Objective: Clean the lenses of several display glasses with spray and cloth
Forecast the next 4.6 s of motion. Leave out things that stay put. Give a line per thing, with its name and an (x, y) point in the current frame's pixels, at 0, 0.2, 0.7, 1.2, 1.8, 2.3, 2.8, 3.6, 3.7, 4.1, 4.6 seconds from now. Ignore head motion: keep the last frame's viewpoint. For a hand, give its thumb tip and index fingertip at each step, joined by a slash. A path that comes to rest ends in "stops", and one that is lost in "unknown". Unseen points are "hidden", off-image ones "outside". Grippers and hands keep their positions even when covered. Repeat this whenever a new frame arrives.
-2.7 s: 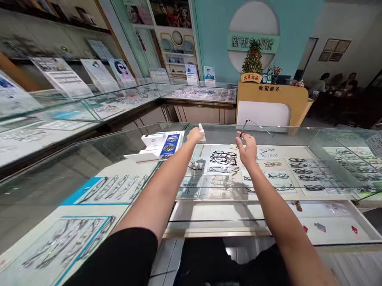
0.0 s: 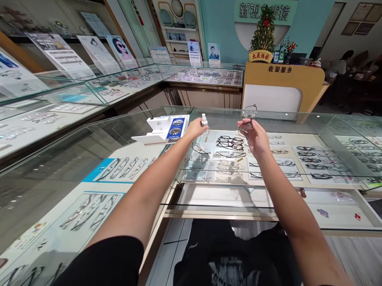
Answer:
beige cleaning cloth: hidden hidden (179, 153) (182, 153) (172, 149) (185, 141) (225, 122) (233, 133) (233, 134) (231, 135) (229, 129)
thin round-framed glasses: (248, 120) (248, 119) (246, 120) (250, 120) (270, 144) (252, 124) (245, 109) (243, 113) (242, 114) (237, 116) (237, 112)
left hand: (207, 128)/(205, 125) (206, 127)/(203, 123) (178, 150)/(175, 147) (184, 150)/(177, 149) (166, 139)/(163, 143) (185, 129)/(183, 132) (227, 108)/(224, 108) (236, 125)/(228, 124) (238, 126)/(233, 123) (237, 128)/(235, 127) (236, 121)/(234, 121)
right hand: (250, 117)/(242, 121) (251, 117)/(243, 120) (249, 117)/(241, 122) (254, 119)/(246, 124) (276, 142)/(264, 148) (256, 121)/(247, 128) (247, 107)/(239, 114) (242, 114)/(233, 120) (240, 115)/(231, 121) (235, 115)/(226, 121) (236, 113)/(224, 118)

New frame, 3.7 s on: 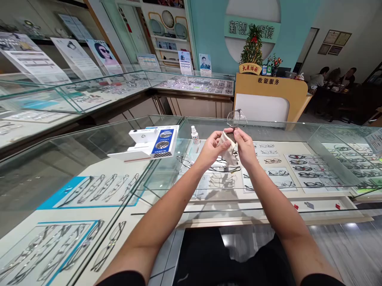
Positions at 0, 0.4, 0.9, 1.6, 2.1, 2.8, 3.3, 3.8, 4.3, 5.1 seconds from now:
beige cleaning cloth: (227, 148) (225, 149) (222, 143) (226, 109) (229, 98) (229, 107) (228, 111) (232, 111) (230, 110) (219, 95)
thin round-framed glasses: (236, 127) (231, 129) (230, 125) (232, 82) (236, 72) (232, 83) (230, 86) (235, 86) (236, 87) (231, 100)
left hand: (232, 140)/(226, 136) (231, 142)/(229, 139) (230, 135)/(227, 133) (240, 100)/(233, 104) (233, 80)/(235, 85) (239, 107)/(235, 96) (236, 98)/(231, 95) (235, 89)/(237, 99) (242, 97)/(238, 100) (217, 78)/(224, 101)
right hand: (234, 129)/(224, 134) (229, 129)/(219, 134) (230, 128)/(217, 132) (235, 75)/(222, 85) (234, 72)/(222, 81) (235, 80)/(229, 87) (232, 80)/(225, 93) (237, 80)/(230, 91) (237, 82)/(228, 92) (232, 93)/(228, 106)

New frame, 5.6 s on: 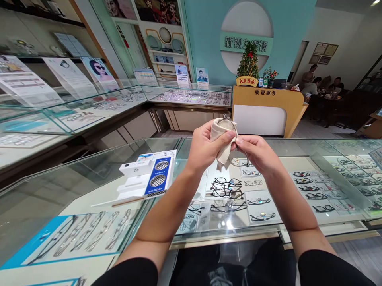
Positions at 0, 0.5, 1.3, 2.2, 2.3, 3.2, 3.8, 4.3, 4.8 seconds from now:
beige cleaning cloth: (223, 139) (223, 138) (196, 130) (197, 134) (199, 134) (199, 135) (197, 135) (196, 130) (197, 129)
thin round-framed glasses: (235, 137) (235, 141) (247, 134) (234, 125) (235, 125) (236, 122) (233, 120) (235, 117) (236, 116)
left hand: (243, 134)/(231, 134) (242, 143)/(228, 133) (218, 123)/(207, 138) (231, 134)/(207, 111) (232, 135)/(208, 114) (231, 134)/(212, 115) (230, 134)/(207, 112) (225, 127)/(209, 107) (225, 126)/(210, 105)
right hand: (234, 139)/(231, 150) (236, 139)/(231, 151) (249, 129)/(245, 142) (241, 142)/(248, 120) (240, 141)/(248, 121) (249, 133)/(257, 116) (246, 130)/(258, 115) (249, 129)/(263, 113) (251, 130)/(265, 112)

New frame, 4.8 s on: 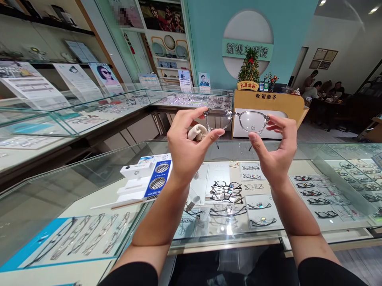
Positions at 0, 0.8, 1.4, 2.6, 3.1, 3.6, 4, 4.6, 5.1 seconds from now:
beige cleaning cloth: (197, 133) (199, 132) (196, 135) (198, 131) (203, 131) (199, 135) (196, 136) (203, 139) (204, 138)
left hand: (225, 130)/(211, 109) (226, 129)/(209, 113) (227, 134)/(203, 114) (223, 128)/(207, 111) (228, 130)/(212, 110) (226, 132)/(198, 106) (224, 133)/(194, 108) (230, 136)/(205, 111) (231, 136)/(205, 111)
right hand: (250, 133)/(265, 116) (249, 134)/(266, 118) (248, 133)/(256, 119) (249, 132)/(262, 116) (244, 139)/(262, 114) (245, 131)/(257, 113) (252, 131)/(260, 113) (270, 120)/(265, 120) (269, 121)/(265, 121)

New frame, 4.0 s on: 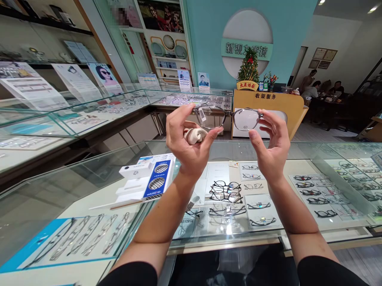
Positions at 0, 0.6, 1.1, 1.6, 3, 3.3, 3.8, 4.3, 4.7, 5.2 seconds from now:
beige cleaning cloth: (195, 136) (201, 138) (202, 138) (203, 134) (203, 165) hidden hidden hidden hidden hidden
thin round-framed glasses: (229, 117) (235, 124) (236, 124) (235, 124) (234, 188) (222, 218) (219, 210) (219, 204) (225, 212) (225, 212)
dark-framed glasses with tag: (226, 191) (226, 191) (226, 191) (226, 191) (226, 191) (226, 191) (232, 183) (233, 179) stops
black-framed glasses: hidden hidden hidden hidden (225, 191) (225, 191) (225, 191) (225, 191) (231, 180) (228, 173)
left hand: (223, 133)/(192, 107) (229, 136)/(203, 110) (229, 136)/(203, 111) (228, 131)/(207, 114) (221, 167)/(215, 163) (217, 194)/(216, 192) (228, 188)/(225, 181) (227, 188)/(224, 185) (226, 184)/(223, 180) (225, 181)/(225, 183)
right hand: (251, 131)/(258, 112) (269, 120)/(263, 120) (267, 120)/(264, 120) (264, 120)/(261, 124) (242, 180)/(243, 174) (234, 227)/(238, 223) (229, 216)/(232, 210) (227, 210)/(231, 209) (234, 184)/(235, 185) (229, 172)/(227, 173)

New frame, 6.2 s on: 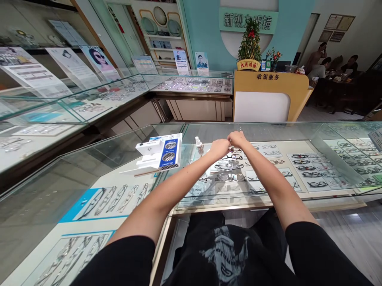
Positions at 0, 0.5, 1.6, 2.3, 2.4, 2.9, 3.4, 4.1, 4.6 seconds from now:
beige cleaning cloth: hidden hidden (206, 116) (209, 116) (208, 116) (214, 119) (203, 112) (207, 114) (204, 121)
dark-framed glasses with tag: (233, 152) (234, 157) (219, 93) (222, 98) (220, 97) (225, 104) (214, 105) (217, 94) (220, 97)
left hand: (231, 150)/(227, 150) (228, 166)/(227, 166) (229, 115)/(223, 115) (228, 112)/(224, 115) (228, 111)/(223, 114) (233, 116)/(228, 119) (224, 104)/(216, 109) (229, 110)/(221, 115) (221, 103)/(221, 111)
right hand: (225, 144)/(229, 142) (236, 137)/(238, 141) (221, 108)/(230, 118) (243, 98)/(246, 101) (242, 101)/(244, 103) (231, 105)/(243, 93) (244, 111)/(240, 97) (215, 124)/(213, 115) (217, 115)/(217, 116)

